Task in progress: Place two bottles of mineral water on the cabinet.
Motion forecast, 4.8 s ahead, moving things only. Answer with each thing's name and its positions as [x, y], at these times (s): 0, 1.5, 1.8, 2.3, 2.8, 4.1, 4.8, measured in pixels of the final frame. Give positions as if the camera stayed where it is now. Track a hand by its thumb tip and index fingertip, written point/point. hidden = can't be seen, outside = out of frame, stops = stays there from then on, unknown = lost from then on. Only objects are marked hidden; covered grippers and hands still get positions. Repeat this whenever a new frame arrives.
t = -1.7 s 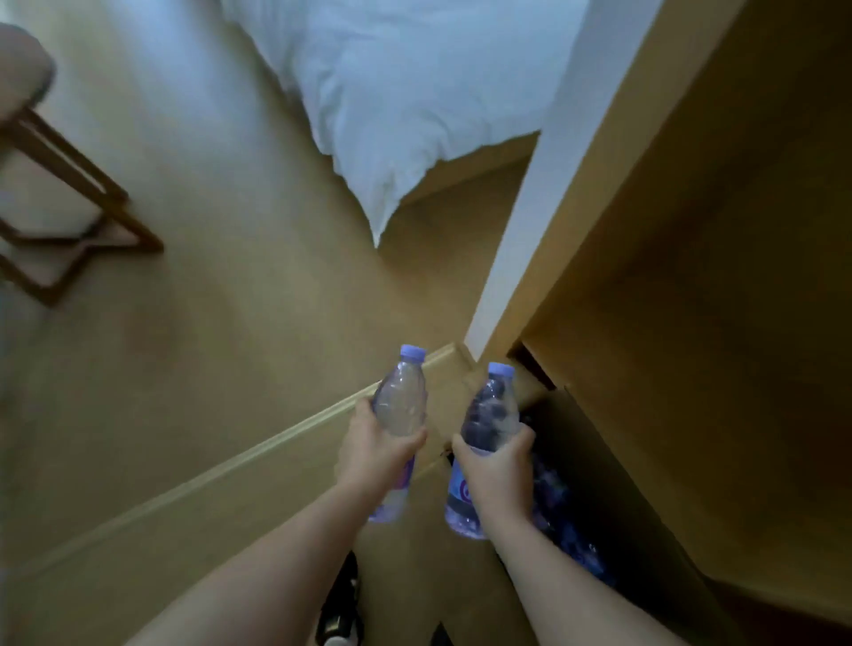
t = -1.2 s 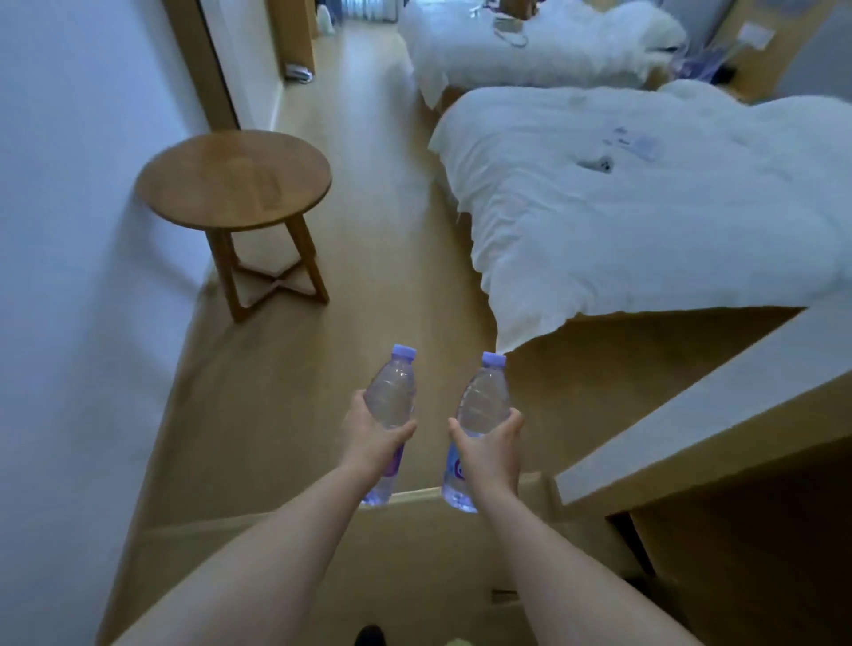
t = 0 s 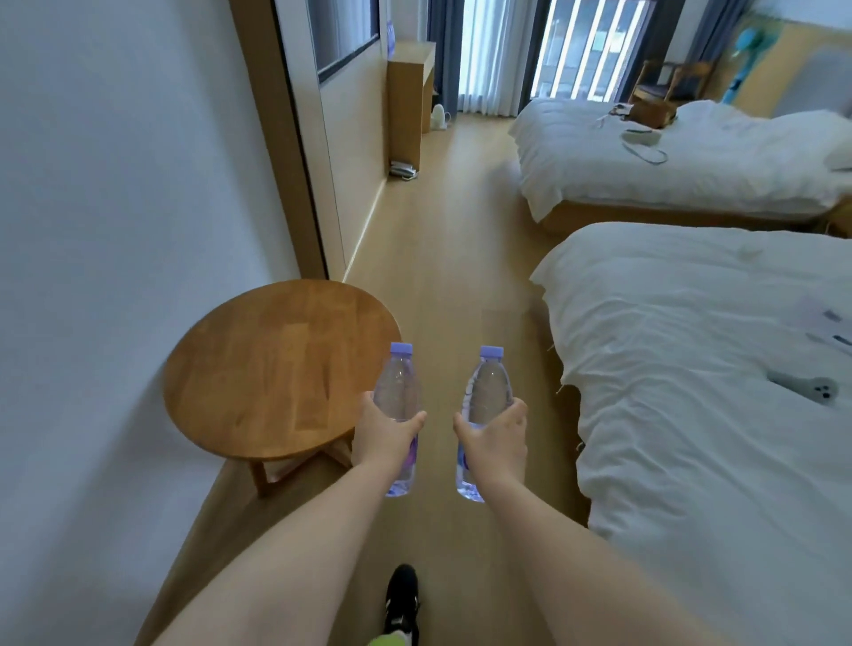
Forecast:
clear water bottle with purple cap: [397, 417] [440, 131] [441, 102] [446, 84] [445, 70] [443, 41] [420, 38]
clear water bottle with purple cap: [483, 421] [473, 133] [471, 109] [472, 89] [467, 71] [454, 41] [427, 38]
left hand: [426, 409]/[386, 396] [449, 135]/[429, 136] [449, 107]/[432, 107] [453, 89]/[438, 89] [451, 73]/[439, 73] [447, 42]/[438, 44] [418, 33]/[414, 44]
right hand: [456, 411]/[506, 400] [463, 131]/[482, 133] [462, 108]/[481, 110] [464, 88]/[480, 89] [460, 71]/[473, 70] [449, 41]/[456, 41] [421, 35]/[426, 41]

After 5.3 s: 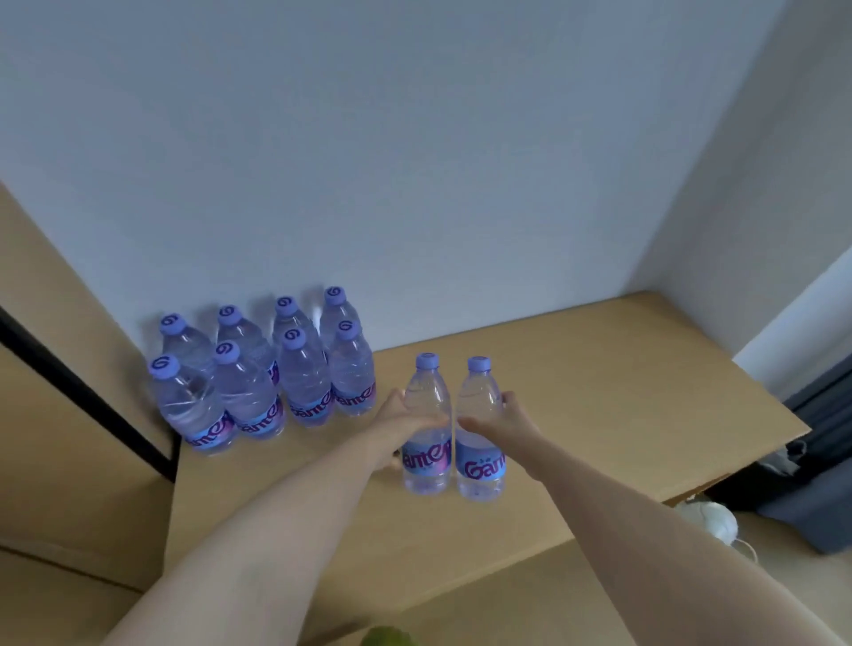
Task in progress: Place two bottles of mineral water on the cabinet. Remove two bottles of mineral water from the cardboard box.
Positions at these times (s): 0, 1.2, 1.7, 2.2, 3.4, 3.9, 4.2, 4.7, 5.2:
clear water bottle with purple cap: [426, 426] [397, 317] [390, 319] [393, 323] hidden hidden hidden hidden hidden
clear water bottle with purple cap: [479, 429] [432, 311] [426, 311] [429, 313] hidden hidden hidden hidden hidden
left hand: [452, 413]/[424, 401] [409, 327]/[401, 331] [405, 329]/[375, 339] [405, 392]/[403, 388] unknown
right hand: [460, 416]/[484, 405] [420, 321]/[435, 307] [416, 328]/[431, 311] [425, 368]/[425, 368] outside unknown

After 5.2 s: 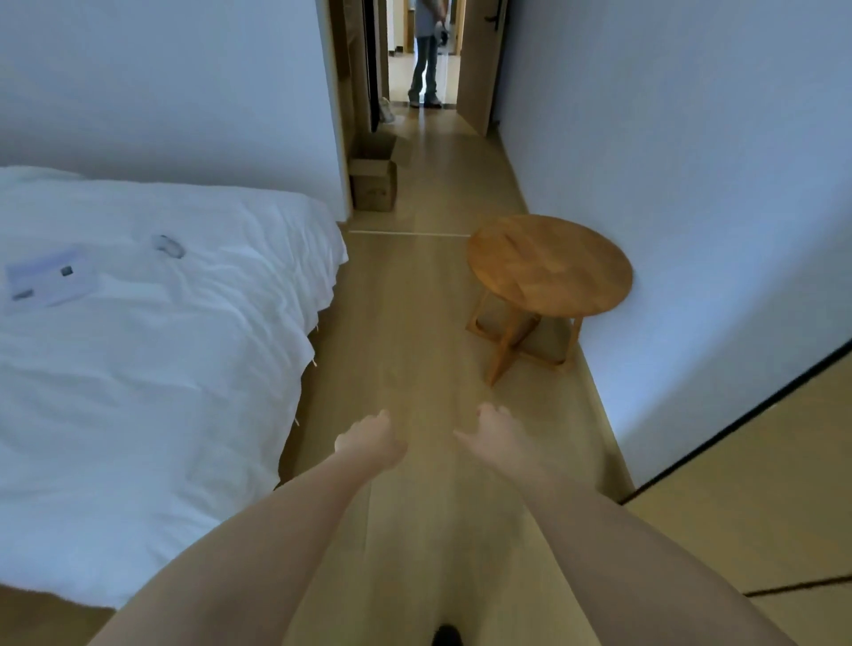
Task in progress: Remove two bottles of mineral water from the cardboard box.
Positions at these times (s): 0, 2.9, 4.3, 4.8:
left hand: [397, 439]/[385, 426] [412, 85]/[408, 89] [383, 126]/[380, 131] [382, 170]/[380, 173]
right hand: [452, 431]/[479, 416] [424, 84]/[431, 86] [383, 120]/[380, 124] [384, 168]/[383, 174]

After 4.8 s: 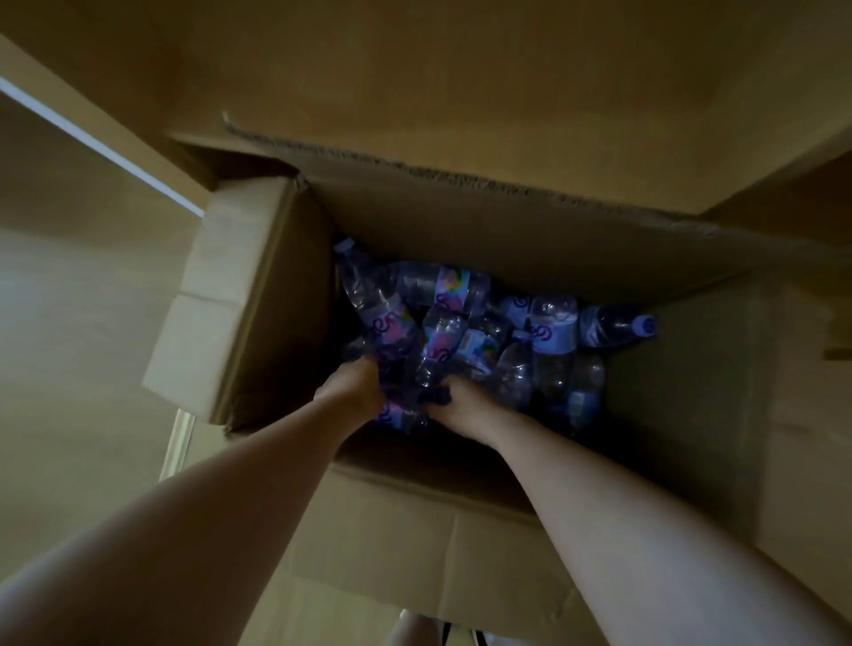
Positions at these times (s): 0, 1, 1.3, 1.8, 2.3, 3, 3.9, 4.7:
clear water bottle with purple cap: [402, 410] [445, 403] [435, 378] [416, 351] [413, 363] [406, 366] [395, 364] outside
clear water bottle with purple cap: [510, 378] [510, 378] [510, 378] [508, 389] [498, 383] [482, 356] [476, 377] [101, 510]
left hand: [377, 389]/[379, 376] [440, 333]/[451, 384] [472, 359]/[424, 368] [440, 336]/[392, 340] [442, 350]/[398, 348] [434, 359]/[387, 347] [422, 355]/[407, 350] outside
right hand: [408, 405]/[419, 395] [462, 428]/[448, 437] [449, 415]/[445, 423] [482, 389]/[510, 390] [480, 386]/[485, 372] [461, 363]/[500, 323] [446, 365]/[472, 356] outside/[105, 381]

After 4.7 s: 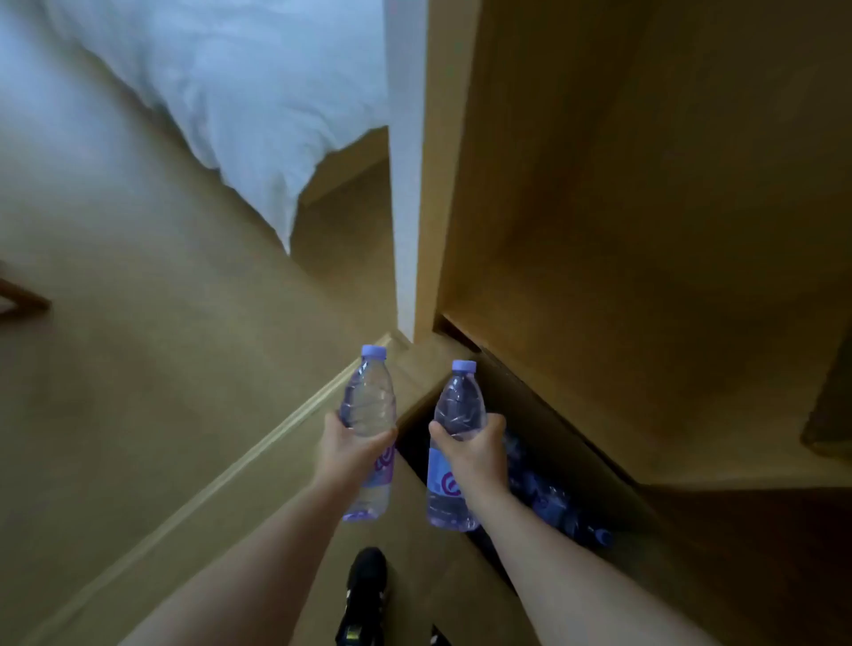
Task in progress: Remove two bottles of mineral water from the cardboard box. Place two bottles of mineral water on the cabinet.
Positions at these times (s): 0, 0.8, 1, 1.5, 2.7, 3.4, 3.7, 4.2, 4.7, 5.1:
clear water bottle with purple cap: [367, 433] outside outside outside outside outside outside outside outside outside
clear water bottle with purple cap: [455, 446] outside outside outside outside outside outside outside outside outside
left hand: [395, 430]/[364, 421] outside outside outside outside outside outside outside outside outside
right hand: [429, 424]/[468, 422] outside outside outside outside outside outside outside outside outside

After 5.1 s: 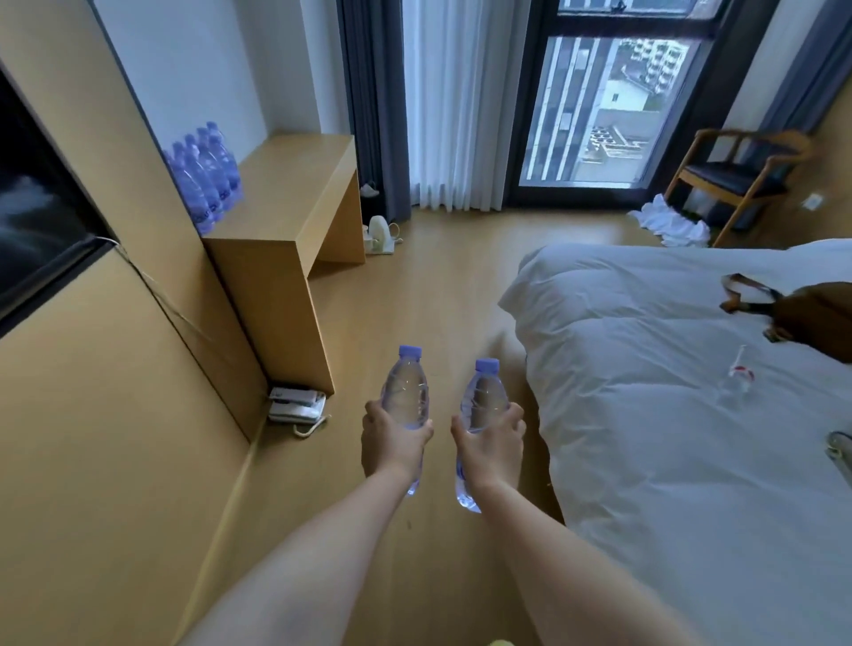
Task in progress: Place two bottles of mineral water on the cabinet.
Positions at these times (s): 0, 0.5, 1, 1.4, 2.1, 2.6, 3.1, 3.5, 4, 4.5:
clear water bottle with purple cap: [405, 417] [440, 277] [393, 210] [347, 168] [297, 146] [266, 150] [253, 145] [245, 145] [238, 151] [238, 151]
clear water bottle with purple cap: [481, 433] [486, 279] [425, 205] [378, 160] [317, 136] [279, 137] [261, 135] [253, 133] [249, 135] [247, 140]
left hand: [431, 418]/[386, 408] [456, 279]/[425, 280] [405, 212]/[385, 217] [356, 170]/[337, 174] [299, 143]/[288, 155] [265, 146]/[254, 158] [260, 150]/[239, 154] [252, 155]/[240, 154] [246, 162]/[240, 166] [246, 165]/[245, 167]
right hand: [454, 415]/[503, 406] [469, 274]/[496, 272] [414, 204]/[432, 203] [367, 163]/[385, 162] [303, 146]/[309, 143] [264, 144]/[267, 146] [250, 147]/[247, 145] [246, 148]/[240, 144] [245, 152]/[244, 149] [246, 156]/[244, 157]

